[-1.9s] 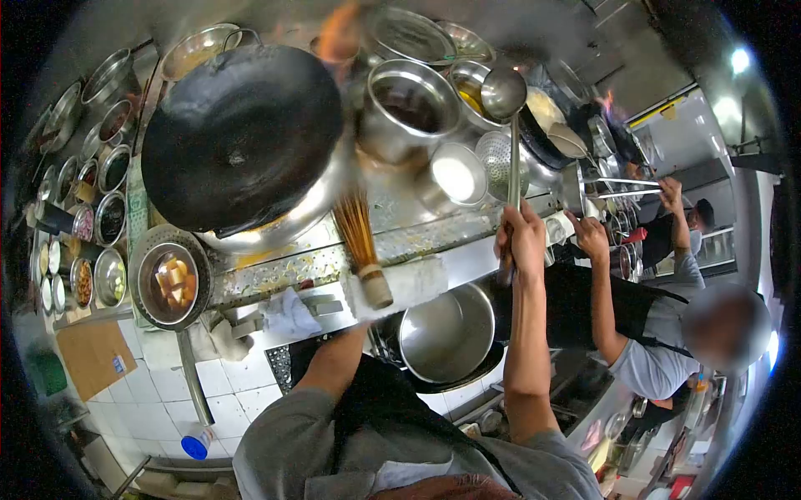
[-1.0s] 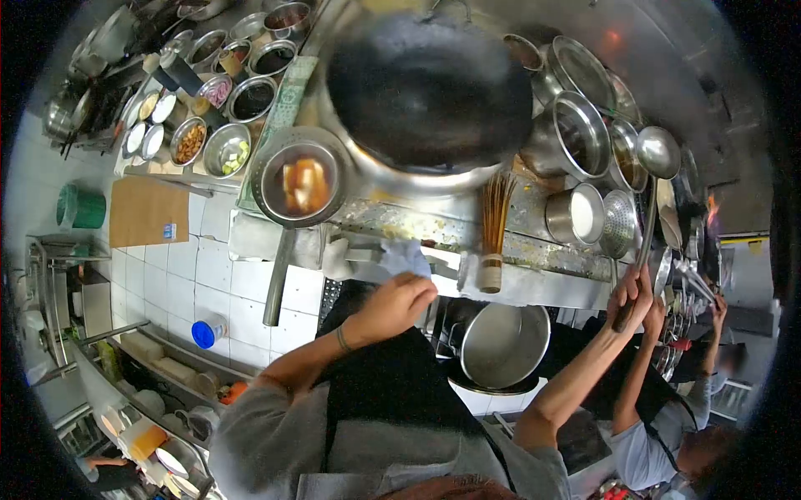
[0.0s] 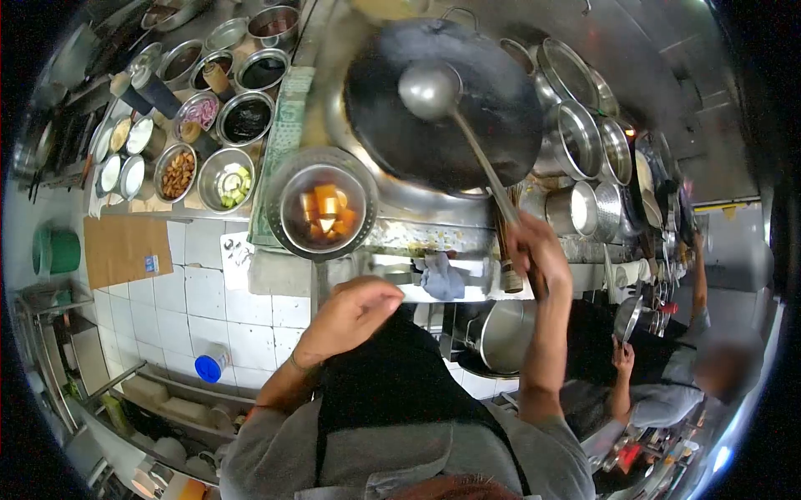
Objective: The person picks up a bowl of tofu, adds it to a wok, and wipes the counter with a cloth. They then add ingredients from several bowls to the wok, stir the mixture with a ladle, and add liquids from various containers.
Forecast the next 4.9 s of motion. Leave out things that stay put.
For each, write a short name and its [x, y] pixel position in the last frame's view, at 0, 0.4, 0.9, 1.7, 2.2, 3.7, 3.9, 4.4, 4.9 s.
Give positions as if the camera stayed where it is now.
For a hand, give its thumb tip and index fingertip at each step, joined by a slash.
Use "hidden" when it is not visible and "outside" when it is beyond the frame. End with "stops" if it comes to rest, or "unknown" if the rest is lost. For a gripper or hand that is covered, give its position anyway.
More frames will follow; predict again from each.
long steel ladle with wooden grip: [478, 155] [518, 173] [545, 225] [525, 302] [525, 302] [527, 283] [540, 290] [355, 137] [212, 86]
small steel ingredient bowl: hidden hidden hidden outside outside [465, 452] [380, 452] [229, 342] [140, 352]
left hand: [396, 303]/[397, 299] [399, 311]/[401, 307] [432, 314]/[434, 309] [484, 400]/[483, 394] [492, 455]/[492, 448] [392, 390]/[388, 386] [323, 412]/[319, 406] [243, 321]/[241, 322] [210, 358]/[209, 364]
right hand: [515, 226]/[505, 218] [518, 251]/[527, 234] [507, 321]/[520, 310] [505, 446]/[506, 444] outside [499, 321]/[510, 310] [508, 328]/[513, 321] [396, 229]/[390, 214] [240, 103]/[244, 105]

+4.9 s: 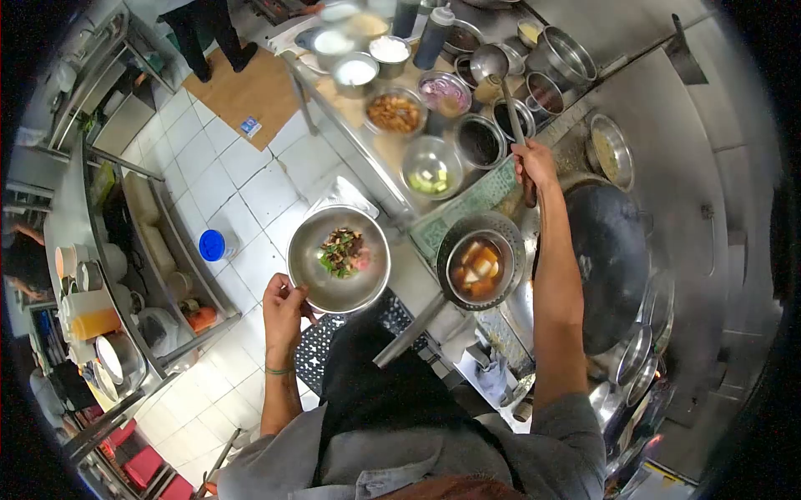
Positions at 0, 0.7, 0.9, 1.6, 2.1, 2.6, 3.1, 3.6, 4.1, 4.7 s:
long steel ladle with wooden grip: [511, 110] [601, 173] [639, 259] [597, 346] [600, 348] [599, 349] [584, 343] [588, 352] stops
small steel ingredient bowl: [339, 259] [553, 229] [630, 283] [645, 345] [655, 367] [666, 360] [682, 370] outside outside outside
left hand: [303, 284]/[296, 287] [459, 193]/[455, 188] [555, 202]/[550, 198] [608, 258]/[609, 256] [619, 268]/[628, 267] [615, 247]/[618, 244] [607, 246]/[606, 237] [529, 463]/[531, 457] [459, 476]/[457, 473] [468, 470]/[469, 465]
right hand: [514, 144]/[512, 147] [620, 236]/[607, 223] [638, 347]/[632, 325] [571, 406]/[591, 389] [566, 415]/[586, 398] [560, 424]/[581, 408] [566, 393]/[581, 378] [497, 477]/[507, 482] outside [501, 474]/[513, 472]

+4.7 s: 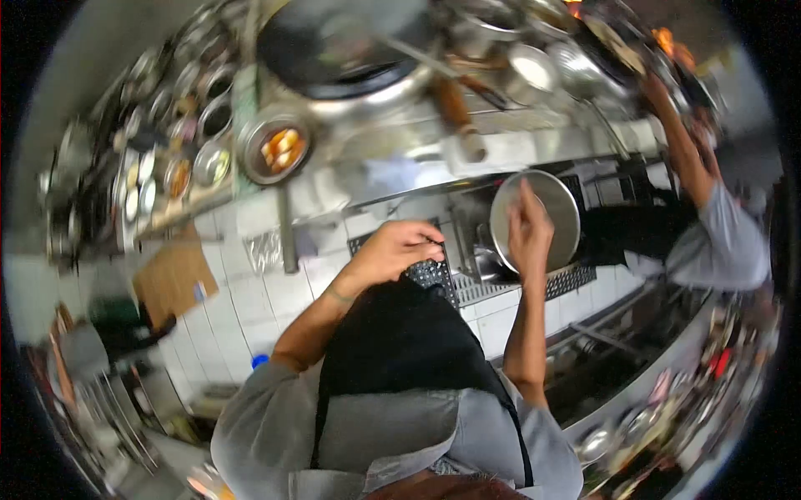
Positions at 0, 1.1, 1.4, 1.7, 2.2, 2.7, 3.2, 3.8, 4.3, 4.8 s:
long steel ladle with wooden grip: [419, 57] [396, 43] [403, 36] [404, 50] [396, 43] [396, 36] [405, 47] [391, 40] [380, 50] [378, 37]
left hand: [435, 245]/[439, 239] [263, 188]/[272, 188] [311, 185]/[320, 183] [302, 188]/[311, 186] [301, 189]/[310, 188] [278, 198]/[287, 196] [286, 200]/[294, 199] [280, 205]/[288, 203] [277, 198]/[285, 197] [269, 177]/[278, 176]
right hand: [513, 207]/[519, 190] [402, 59]/[403, 58] [418, 55]/[413, 40] [462, 83]/[447, 58] [413, 65]/[413, 47] [410, 61]/[410, 50] [452, 76]/[434, 51] [419, 69]/[416, 51] [410, 81]/[404, 60] [406, 68]/[393, 43]

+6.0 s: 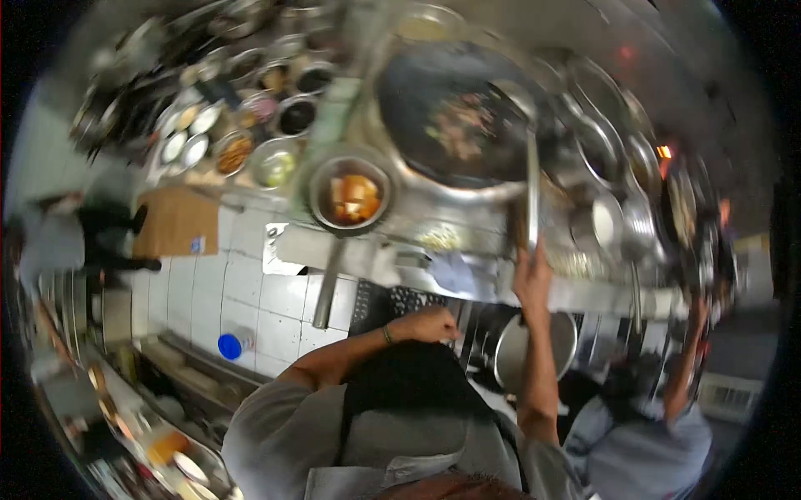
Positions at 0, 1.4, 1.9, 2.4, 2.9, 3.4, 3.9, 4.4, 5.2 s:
long steel ladle with wooden grip: [532, 175] [525, 360] [526, 355] [560, 394] [578, 240] [519, 130] [508, 136] [517, 130] [528, 121]
left hand: [458, 337]/[450, 336] [484, 293]/[485, 292] [486, 294]/[490, 288] [457, 314]/[456, 314] [373, 310]/[369, 308] [338, 355]/[339, 361] [334, 333]/[337, 338] [355, 382]/[358, 384] [337, 337]/[340, 341]
right hand: [526, 253]/[541, 230] [507, 383]/[509, 380] [511, 380]/[508, 378] [546, 434]/[541, 429] [595, 324]/[583, 311] [517, 174]/[520, 165] [515, 195]/[518, 174] [497, 182]/[496, 163] [551, 167]/[546, 148]

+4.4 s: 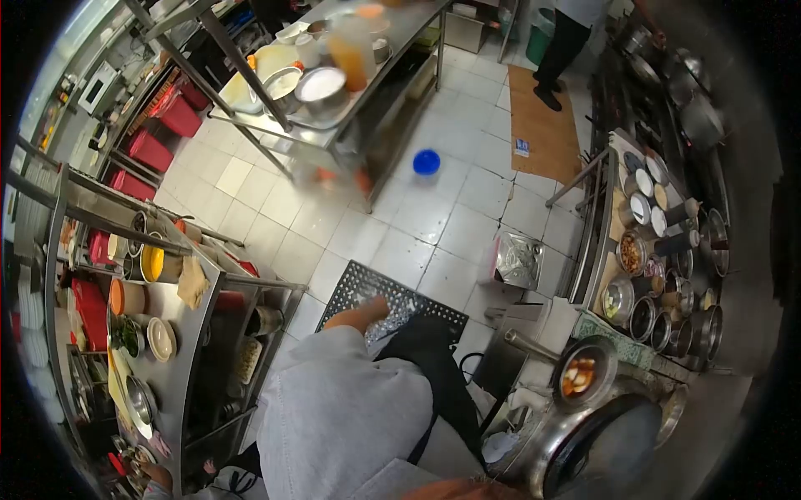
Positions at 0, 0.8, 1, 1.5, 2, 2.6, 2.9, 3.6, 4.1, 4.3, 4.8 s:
long steel ladle with wooden grip: [580, 495] outside [574, 499] [561, 496] outside [569, 495] outside outside outside outside outside
left hand: [387, 311]/[382, 311] [439, 307]/[432, 308] [431, 312]/[426, 307] [406, 310]/[407, 307] [440, 307]/[440, 309] [411, 303]/[408, 300] [484, 349]/[480, 346] [468, 413]/[466, 407] [454, 435]/[453, 428] [443, 432]/[442, 425] [416, 400]/[416, 395]
right hand: [554, 482]/[564, 480] outside outside outside outside outside outside [414, 455]/[427, 462] [373, 466]/[382, 471] [388, 459]/[397, 463] [385, 462]/[400, 467]

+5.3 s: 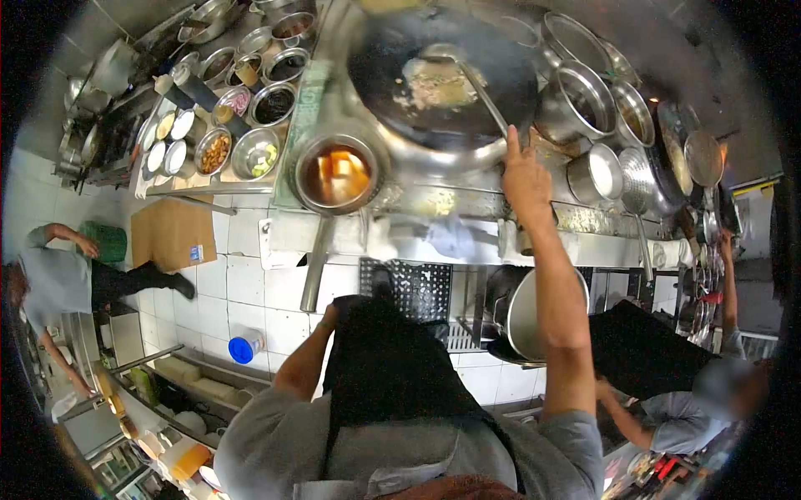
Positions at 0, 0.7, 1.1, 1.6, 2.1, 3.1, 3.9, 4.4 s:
long steel ladle with wooden grip: [483, 96] [517, 104] [496, 110] [496, 119] [482, 116] [474, 69] [511, 87] [487, 128]
left hand: [349, 308]/[351, 306] [318, 294]/[325, 290] [361, 329]/[362, 325] [347, 319]/[347, 316] [317, 306]/[320, 304] [328, 312]/[331, 311] [344, 308]/[347, 309] [363, 320]/[363, 316]
right hand: [514, 162]/[518, 134] [529, 172]/[537, 144] [523, 153]/[523, 140] [524, 174]/[525, 144] [503, 151]/[495, 118] [506, 117]/[506, 93] [523, 140]/[528, 117] [550, 197]/[541, 170]

